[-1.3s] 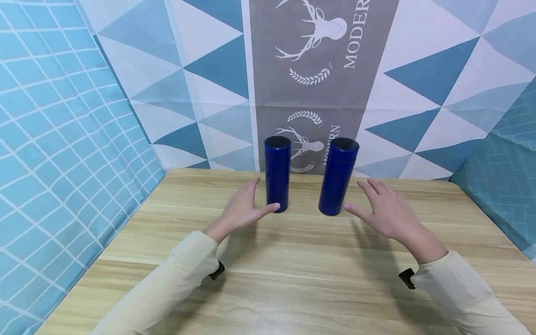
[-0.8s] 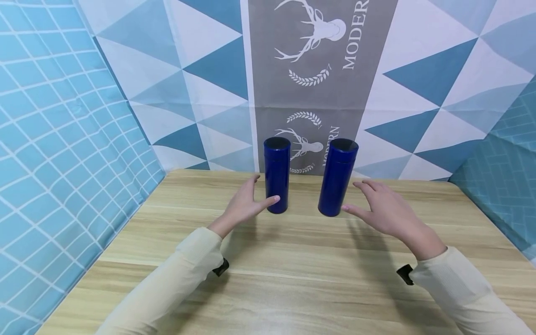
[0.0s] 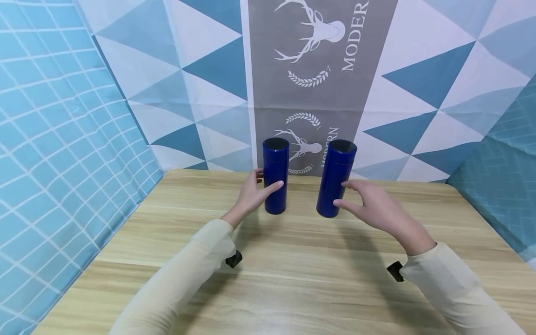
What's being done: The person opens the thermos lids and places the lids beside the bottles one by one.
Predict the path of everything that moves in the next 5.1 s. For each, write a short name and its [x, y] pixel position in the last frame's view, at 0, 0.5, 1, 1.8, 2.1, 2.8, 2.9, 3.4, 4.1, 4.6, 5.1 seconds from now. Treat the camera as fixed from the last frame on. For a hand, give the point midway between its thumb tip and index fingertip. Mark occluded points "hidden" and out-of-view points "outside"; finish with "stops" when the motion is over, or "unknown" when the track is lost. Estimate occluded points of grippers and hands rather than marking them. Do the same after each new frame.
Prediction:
dark blue thermos with lid: [276, 177] [276, 177] [275, 177] [281, 182] [287, 189] [293, 195] [294, 196] [304, 205] [305, 214] [307, 219] [307, 225]
left hand: [268, 176] [270, 176] [273, 177] [279, 182] [285, 191] [292, 196] [291, 196] [302, 206] [302, 218] [304, 222] [304, 225]
right hand: [336, 193] [331, 181] [326, 173] [316, 172] [313, 173] [306, 170] [305, 169] [304, 169] [298, 188] [299, 190] [298, 194]

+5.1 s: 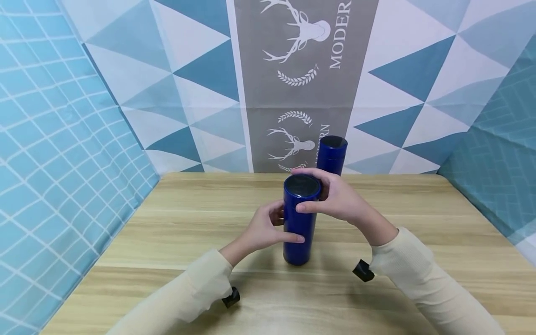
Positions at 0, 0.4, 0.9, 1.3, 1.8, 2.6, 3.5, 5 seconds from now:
left hand: [297, 221] [297, 221] [296, 222] [300, 220] [304, 222] [302, 229] stops

